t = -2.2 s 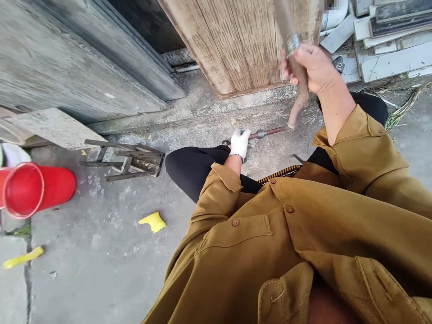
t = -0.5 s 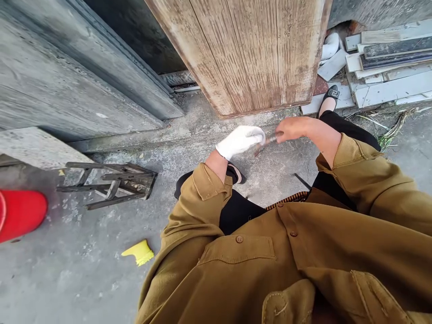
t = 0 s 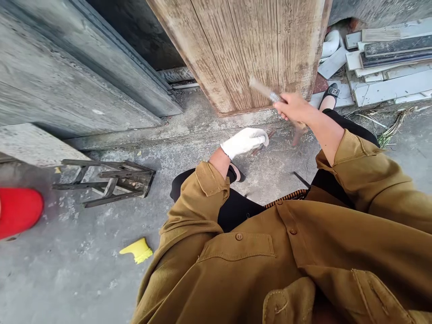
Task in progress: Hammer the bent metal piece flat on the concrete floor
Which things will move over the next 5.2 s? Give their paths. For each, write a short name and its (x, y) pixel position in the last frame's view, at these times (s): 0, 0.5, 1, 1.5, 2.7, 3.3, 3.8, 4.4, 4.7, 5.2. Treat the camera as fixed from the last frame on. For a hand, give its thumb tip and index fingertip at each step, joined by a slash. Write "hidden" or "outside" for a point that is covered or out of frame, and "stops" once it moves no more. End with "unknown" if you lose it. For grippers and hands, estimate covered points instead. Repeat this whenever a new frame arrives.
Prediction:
wooden stick wrapped with wire: (276, 99) (272, 103) (275, 147) (278, 96) (275, 151) (275, 104) (268, 115) (273, 139) (261, 108) (263, 95)
left hand: (268, 139)/(265, 145) (259, 130)/(259, 135) (257, 136)/(256, 140) (267, 143)/(267, 148) (258, 135)/(259, 139) (268, 143)/(269, 147) (259, 130)/(260, 136) (258, 134)/(257, 136) (262, 129)/(263, 132) (316, 116)/(314, 91)
right hand: (269, 110)/(274, 112) (268, 113)/(274, 117) (280, 150)/(282, 149) (272, 105)/(279, 109) (282, 157)/(282, 155) (271, 108)/(279, 112) (267, 126)/(276, 125) (273, 142)/(276, 139) (257, 110)/(262, 116) unknown

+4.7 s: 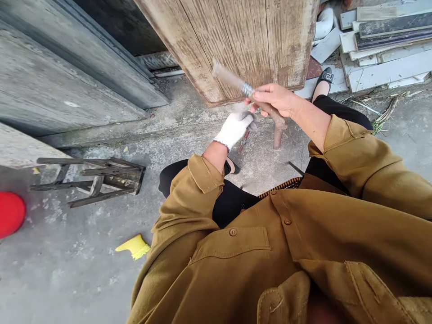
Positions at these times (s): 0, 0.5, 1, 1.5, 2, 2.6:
wooden stick wrapped with wire: (250, 93) (251, 79) (253, 67) (261, 75) (271, 117) (266, 94)
left hand: (253, 118)/(254, 121) (308, 100)/(305, 72) (267, 94)/(271, 95) (255, 102)/(261, 113) (260, 112)/(254, 123) (256, 117)/(253, 125)

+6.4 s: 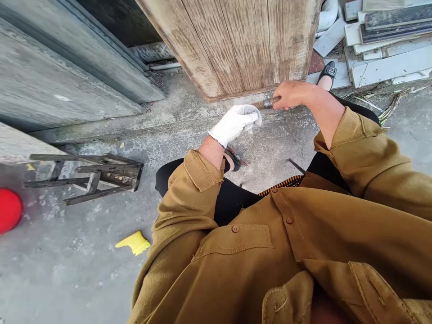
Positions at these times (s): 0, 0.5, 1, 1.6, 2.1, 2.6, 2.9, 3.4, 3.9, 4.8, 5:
wooden stick wrapped with wire: (270, 103) (265, 99) (265, 93) (266, 84) (270, 90) (272, 92) (279, 65) (276, 126) (270, 91) (274, 80) (278, 131)
left hand: (264, 117)/(262, 121) (256, 107)/(252, 113) (261, 120)/(260, 124) (258, 115)/(258, 121) (260, 119)/(259, 123) (258, 112)/(254, 117) (264, 120)/(260, 124) (251, 101)/(248, 112) (262, 104)/(262, 120) (258, 127)/(259, 131) (256, 129)/(258, 132)
right hand: (275, 112)/(281, 110) (267, 110)/(271, 111) (266, 105)/(273, 102) (268, 94)/(273, 97) (270, 102)/(278, 100) (273, 90)/(277, 91) (273, 74)/(285, 75) (280, 134)/(282, 129) (270, 103)/(279, 100) (271, 92)/(278, 94) (283, 135)/(285, 133)

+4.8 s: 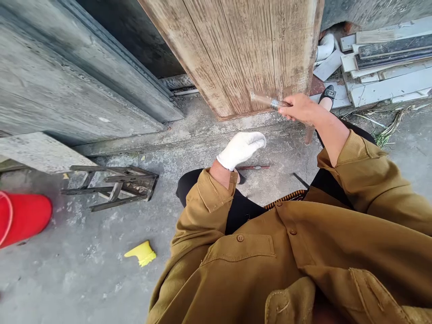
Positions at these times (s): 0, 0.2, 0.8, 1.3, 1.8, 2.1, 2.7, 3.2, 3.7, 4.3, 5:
wooden stick wrapped with wire: (277, 104) (282, 147) (275, 112) (267, 104) (277, 145) (276, 97) (271, 148) (281, 109) (285, 91) (280, 146) (278, 103)
left hand: (263, 144)/(265, 148) (262, 146)/(263, 149) (269, 150)/(268, 154) (261, 134)/(260, 137) (261, 135)/(260, 138) (265, 135)/(264, 140) (261, 133)/(261, 135) (270, 140)/(270, 144) (259, 123)/(259, 128) (265, 131)/(262, 135) (271, 116)/(270, 131)
right hand: (275, 114)/(282, 115) (287, 151)/(288, 149) (274, 123)/(278, 125) (268, 122)/(274, 120) (284, 144)/(285, 143) (274, 105)/(279, 108) (279, 151)/(277, 149) (284, 117)/(287, 116) (278, 100)/(284, 103) (288, 149)/(288, 150) (279, 112)/(283, 111)

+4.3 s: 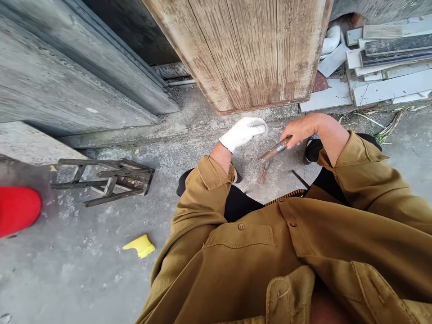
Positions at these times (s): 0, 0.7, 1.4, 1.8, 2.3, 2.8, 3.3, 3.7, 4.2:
wooden stick wrapped with wire: (281, 146) (282, 101) (288, 134) (292, 79) (283, 140) (281, 92) (281, 149) (278, 94) (282, 149)
left hand: (268, 131)/(265, 135) (276, 118)/(273, 132) (277, 139)/(272, 143) (276, 124)/(270, 132) (269, 135)/(267, 137) (276, 130)/(271, 135) (262, 127)/(260, 131) (274, 132)/(271, 138) (266, 137)/(264, 139)
right hand: (290, 149)/(290, 150) (282, 111)/(286, 110) (296, 139)/(299, 137) (287, 87)/(294, 93) (288, 145)/(290, 144) (278, 97)/(277, 105) (290, 152)/(291, 151) (278, 105)/(282, 104) (293, 149)/(290, 152)

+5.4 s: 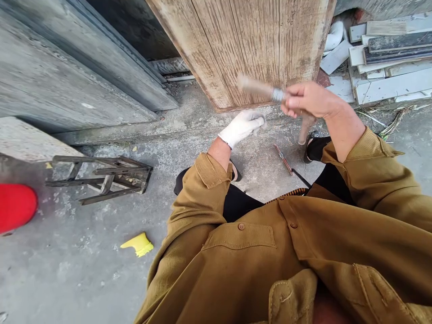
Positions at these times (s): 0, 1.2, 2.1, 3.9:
left hand: (267, 122)/(263, 127) (275, 134)/(271, 139) (275, 137)/(272, 142) (270, 127)/(264, 131)
right hand: (280, 110)/(284, 110) (286, 105)/(291, 106) (290, 110)/(294, 112) unknown

